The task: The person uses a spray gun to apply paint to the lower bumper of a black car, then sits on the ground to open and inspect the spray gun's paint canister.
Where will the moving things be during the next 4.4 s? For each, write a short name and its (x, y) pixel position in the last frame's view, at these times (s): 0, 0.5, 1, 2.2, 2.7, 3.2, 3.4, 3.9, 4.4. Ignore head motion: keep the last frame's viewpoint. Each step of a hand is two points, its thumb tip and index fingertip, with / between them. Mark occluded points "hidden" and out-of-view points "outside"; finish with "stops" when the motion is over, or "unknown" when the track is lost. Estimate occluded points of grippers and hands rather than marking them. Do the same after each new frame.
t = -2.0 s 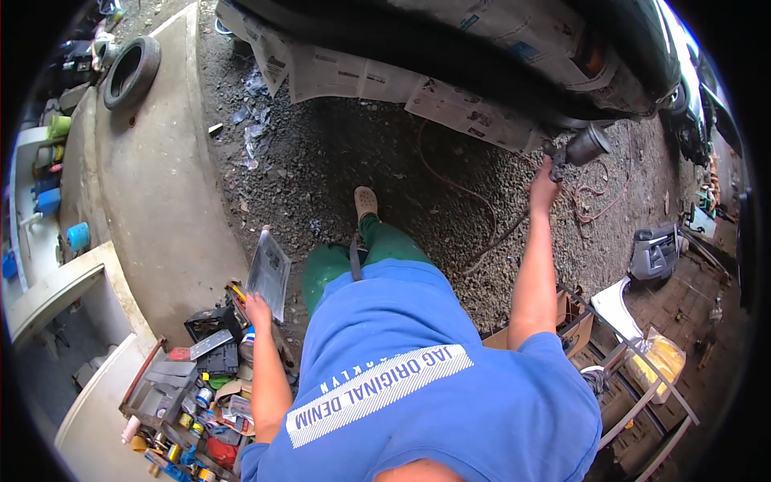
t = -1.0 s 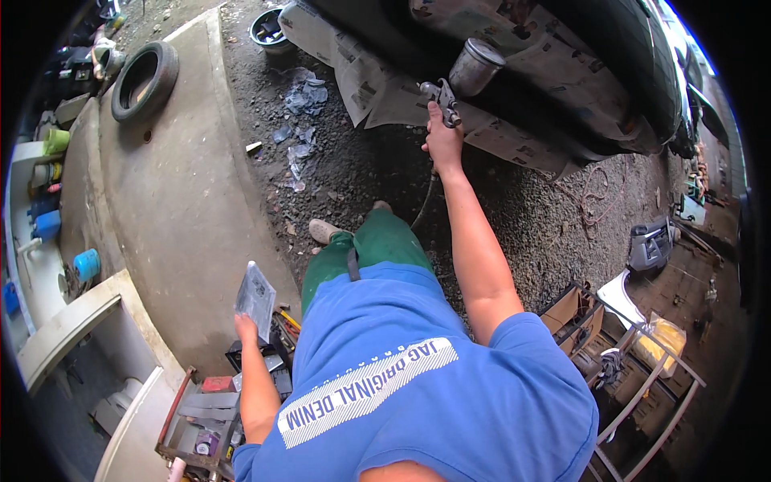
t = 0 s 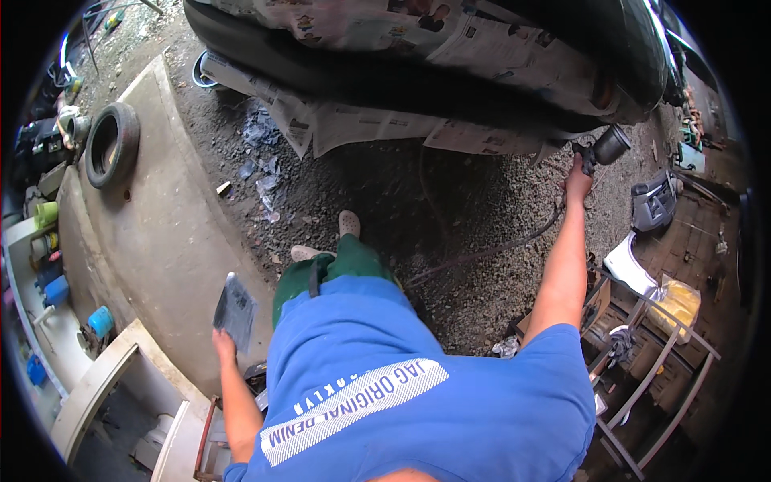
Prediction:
metal spray gun with paint cup and air hose: (599, 151) (623, 152) (550, 127) (316, 81) (288, 110) (346, 160) (345, 181) (318, 156) (365, 171)
folded newspaper masking card: (235, 311) (229, 322) (226, 288) (175, 288) (150, 218) (126, 175) (149, 179) (173, 180) (177, 182)
left hand: (222, 328)/(219, 326) (214, 337)/(212, 330) (210, 302)/(210, 296) (160, 297)/(161, 292) (132, 230)/(136, 224) (108, 204)/(111, 194) (126, 200)/(130, 191) (143, 190)/(157, 188) (145, 189)/(160, 186)
right hand: (577, 153)/(572, 163) (598, 151)/(595, 160) (530, 128)/(515, 149) (297, 98)/(297, 119) (252, 134)/(262, 141) (300, 163)/(302, 170) (299, 176)/(309, 175) (285, 167)/(299, 164) (332, 169)/(343, 173)

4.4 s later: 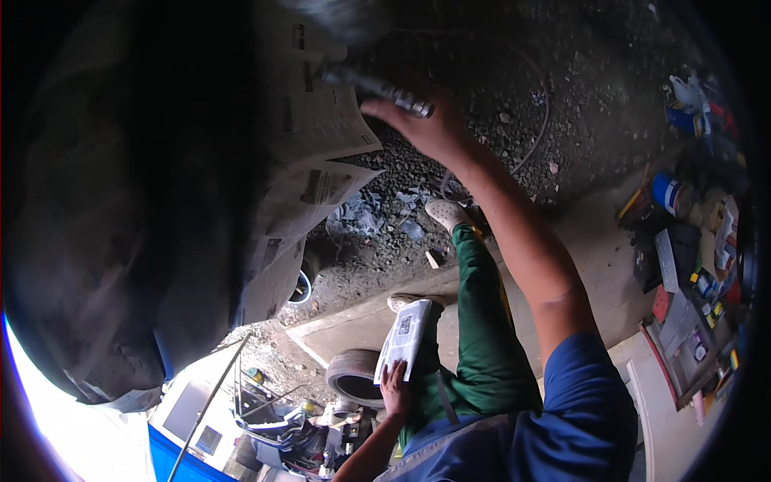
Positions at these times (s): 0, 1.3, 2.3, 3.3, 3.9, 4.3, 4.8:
metal spray gun with paint cup and air hose: (358, 58) (264, 329) (238, 391) (200, 409) (174, 404) (182, 435) (163, 420)
folded newspaper masking card: (404, 339) (415, 353) (388, 381) (384, 401) (408, 411) stops
left hand: (401, 382)/(404, 362) (424, 388)/(417, 374) (380, 402)/(380, 395) (377, 421)/(378, 414) (402, 429)/(402, 422) (406, 431)/(404, 423) (410, 430)/(409, 424)
right hand: (363, 120)/(374, 99) (302, 352)/(312, 337) (271, 408)/(280, 398) (233, 420)/(243, 412) (215, 414)/(222, 400) (190, 443)/(190, 426) (169, 422)/(172, 412)

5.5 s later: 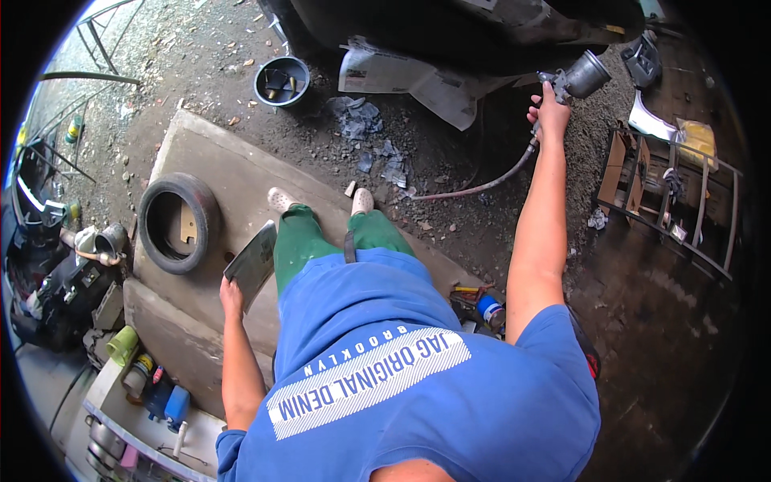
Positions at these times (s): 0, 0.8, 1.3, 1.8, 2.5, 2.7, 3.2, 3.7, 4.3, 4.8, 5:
metal spray gun with paint cup and air hose: (571, 82) outside outside (355, 2) (258, 26) (246, 28) (245, 13) (256, 20) (265, 63) (278, 57) (290, 69)
folded newspaper masking card: (252, 261) (162, 229) (160, 189) (150, 170) (133, 114) (124, 104) (119, 112) (115, 115) (110, 116) (105, 130) (103, 129)
left hand: (232, 278)/(232, 269) (146, 240)/(149, 230) (139, 198)/(145, 189) (133, 177)/(140, 171) (114, 114)/(119, 112) (109, 102)/(113, 102) (107, 111)/(107, 113) (104, 112)/(104, 116) (98, 116)/(103, 113) (91, 131)/(98, 125) (92, 130)/(99, 124)
right hand: (544, 81)/(542, 87) (316, 17)/(333, 31) (280, 6)/(298, 17) (311, 25)/(328, 37) (218, 35)/(229, 39) (213, 33)/(221, 38) (215, 11)/(221, 17) (231, 17)/(227, 23) (248, 50)/(252, 53) (262, 46)/(261, 48) (277, 55)/(275, 58)

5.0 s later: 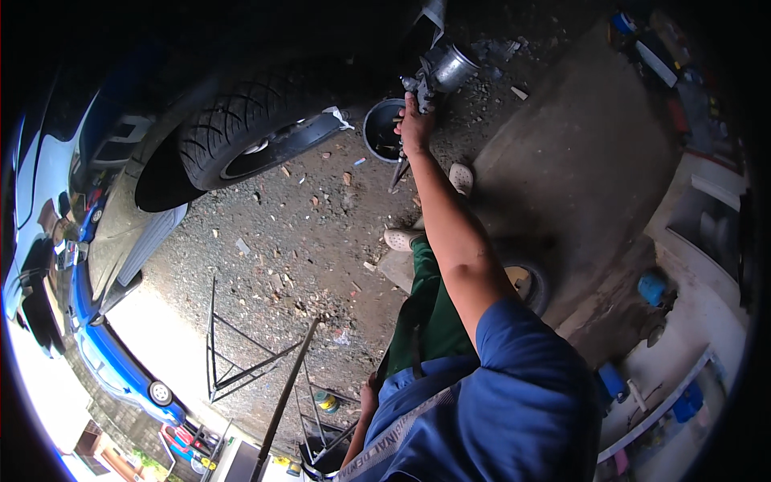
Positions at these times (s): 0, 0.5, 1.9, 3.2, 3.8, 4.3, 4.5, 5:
metal spray gun with paint cup and air hose: (435, 81) (423, 88) outside outside outside hidden outside hidden
folded newspaper masking card: (383, 365) (372, 344) (406, 266) hidden hidden hidden hidden outside
left hand: (378, 381)/(375, 371) (369, 359)/(368, 354) (393, 295)/(389, 287) (400, 166)/(397, 170) (393, 166)/(390, 170) (432, 130)/(428, 134) (446, 108)/(441, 111) outside
right hand: (407, 94)/(405, 102) (399, 135)/(398, 140) outside/(528, 12) (537, 7)/(530, 9) outside outside outside unknown

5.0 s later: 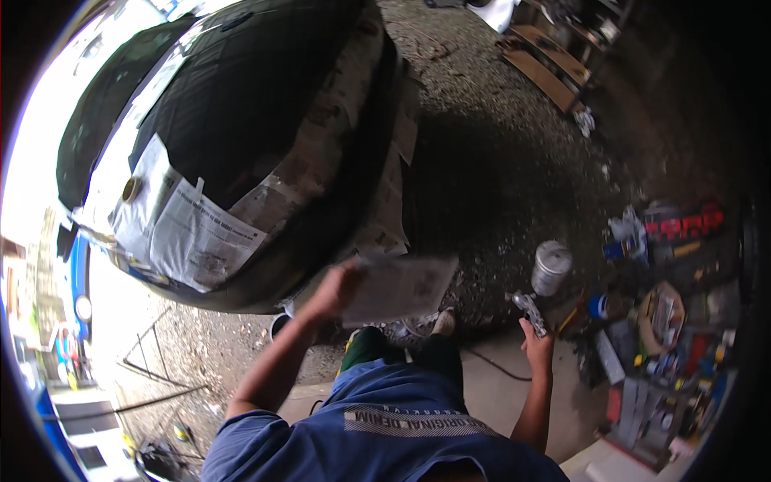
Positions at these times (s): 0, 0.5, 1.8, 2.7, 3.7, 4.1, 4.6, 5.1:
metal spray gun with paint cup and air hose: (540, 290) (563, 243) (422, 244) (402, 241) (401, 237) (415, 237) (387, 251) (367, 281)
folded newspaper masking card: (398, 289) (164, 104) hidden hidden hidden hidden hidden hidden
left hand: (356, 272)/(365, 269) (158, 116)/(167, 109) (424, 272)/(429, 266) (401, 270)/(404, 265) (395, 270)/(395, 262) (398, 272)/(397, 262) (397, 271)/(396, 265) (391, 271)/(390, 265)
right hand: (526, 323)/(526, 325) (550, 280)/(548, 278) (424, 263)/(417, 256) (396, 262)/(394, 258) (392, 257)/(391, 254) (404, 250)/(400, 248) (382, 276)/(383, 264) (373, 307)/(369, 292)

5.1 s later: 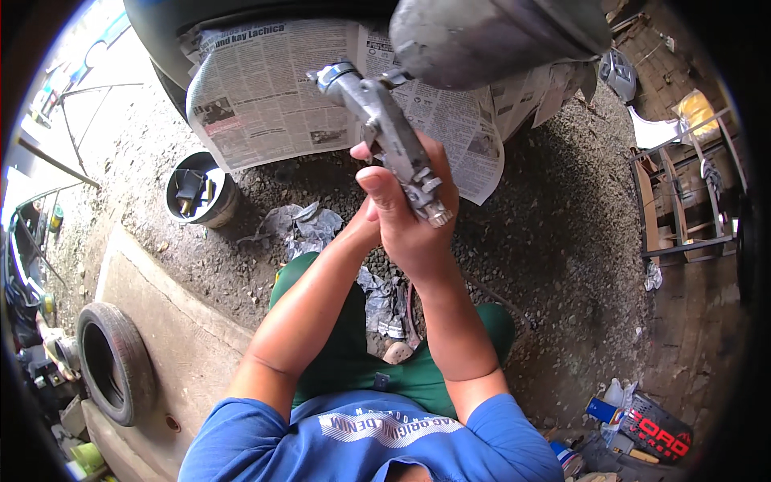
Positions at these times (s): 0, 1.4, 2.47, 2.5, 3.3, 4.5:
metal spray gun with paint cup and air hose: (416, 90) (619, 148) (684, 86) (684, 79) hidden hidden
left hand: (427, 185)/(431, 177) (412, 211)/(417, 202) (351, 442)/(351, 409) (341, 455)/(341, 424) (271, 397)/(255, 391) (200, 330)/(220, 330)
right hand: (353, 178)/(380, 134) (596, 160)/(586, 160) (685, 96)/(679, 114) (687, 89)/(680, 108) unknown

